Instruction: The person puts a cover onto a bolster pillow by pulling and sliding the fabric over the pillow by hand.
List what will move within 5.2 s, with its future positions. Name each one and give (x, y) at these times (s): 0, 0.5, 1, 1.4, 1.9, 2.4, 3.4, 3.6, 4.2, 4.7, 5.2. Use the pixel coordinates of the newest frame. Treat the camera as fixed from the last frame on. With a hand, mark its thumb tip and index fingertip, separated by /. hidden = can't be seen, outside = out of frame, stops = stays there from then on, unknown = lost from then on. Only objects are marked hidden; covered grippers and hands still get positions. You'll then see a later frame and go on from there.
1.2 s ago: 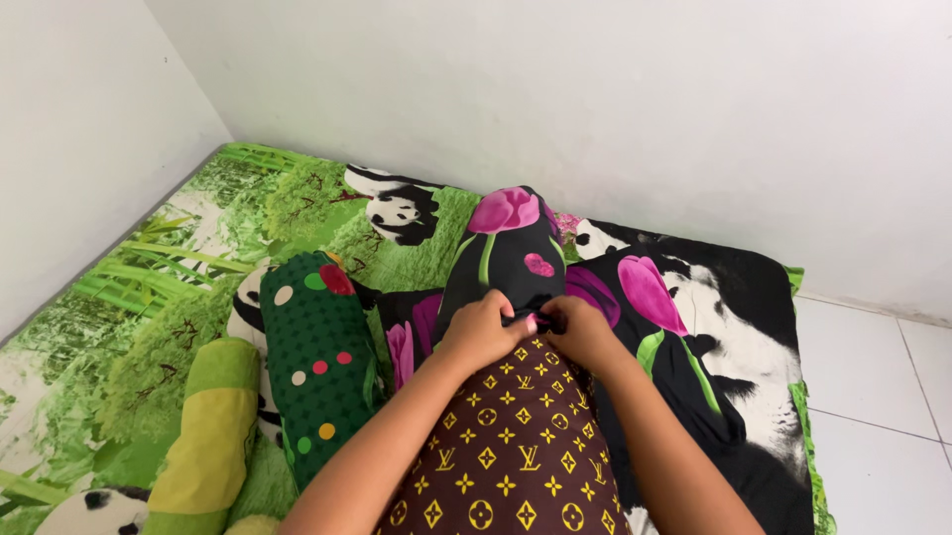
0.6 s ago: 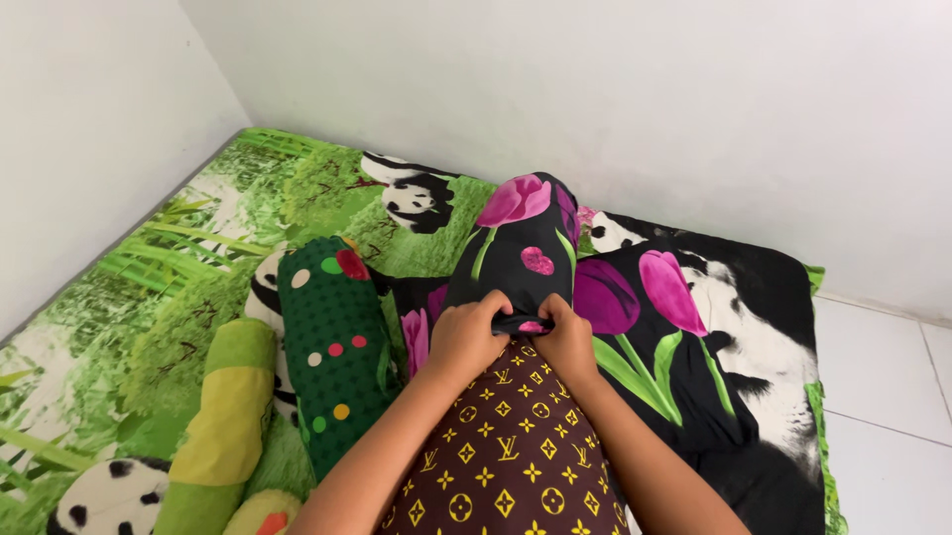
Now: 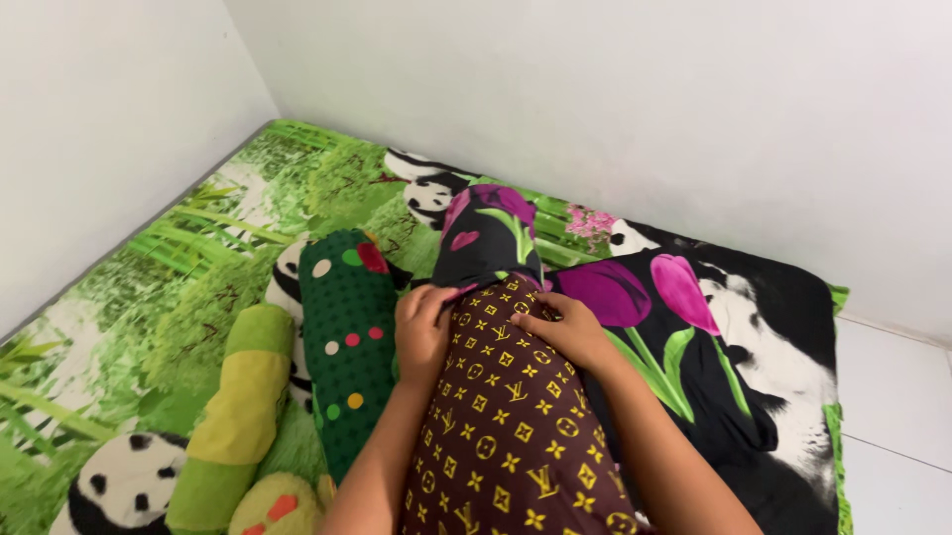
brown bolster pillow with yellow monogram pattern: (506, 401) (491, 412) (500, 417) (510, 382) (538, 376) (552, 405) (536, 413) (522, 419) (456, 437) (447, 444) (453, 457)
black bolster cover with purple tulips: (489, 242) (491, 241) (496, 238) (489, 207) (528, 187) (510, 237) (501, 255) (501, 255) (449, 258) (433, 262) (430, 271)
left hand: (441, 311)/(446, 292) (472, 289)/(480, 273) (510, 300)/(508, 286) (493, 252)/(493, 236) (496, 251)/(498, 231) (523, 312)/(528, 294) (468, 347)/(471, 323) (461, 344)/(462, 320) (435, 344)/(430, 335) (433, 355)/(417, 352) (427, 361)/(418, 367)
right hand: (515, 319)/(537, 300) (506, 343)/(510, 303) (521, 322)/(516, 305) (508, 264)/(526, 271) (505, 239)/(520, 247) (535, 294)/(552, 274) (538, 330)/(547, 309) (515, 329)/(528, 324) (520, 331)/(511, 325) (473, 349)/(468, 327) (472, 354)/(469, 342)

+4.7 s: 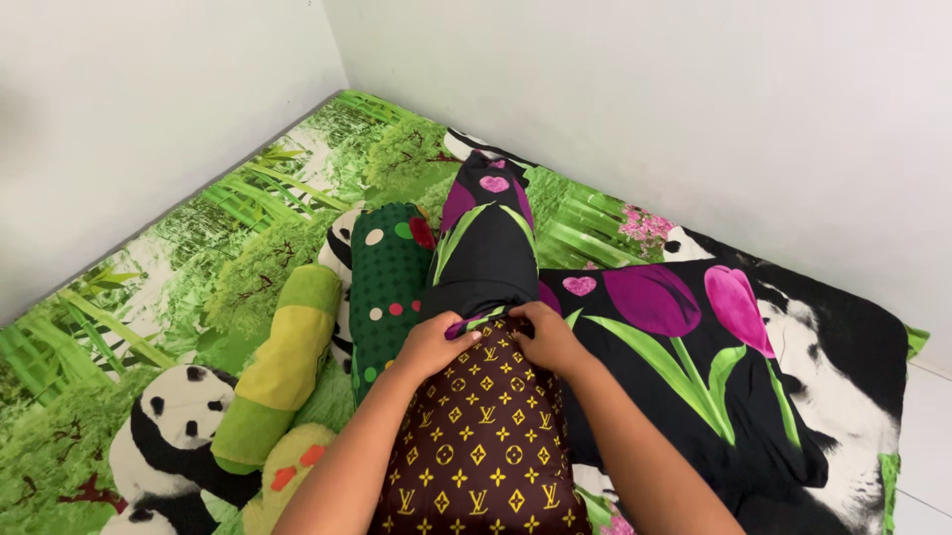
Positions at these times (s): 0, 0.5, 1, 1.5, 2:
brown bolster pillow with yellow monogram pattern: (480, 422) (486, 435) (482, 459) (471, 451) (474, 458)
black bolster cover with purple tulips: (486, 245) (483, 254) (477, 265) (462, 268) (460, 269)
left hand: (476, 335)/(461, 331) (472, 339)/(463, 344) (470, 350)/(465, 352) (459, 349)/(458, 339) (480, 347)/(470, 351)
right hand: (515, 335)/(512, 313) (514, 340)/(512, 328) (501, 357)/(506, 342) (504, 354)/(506, 350) (512, 354)/(512, 343)

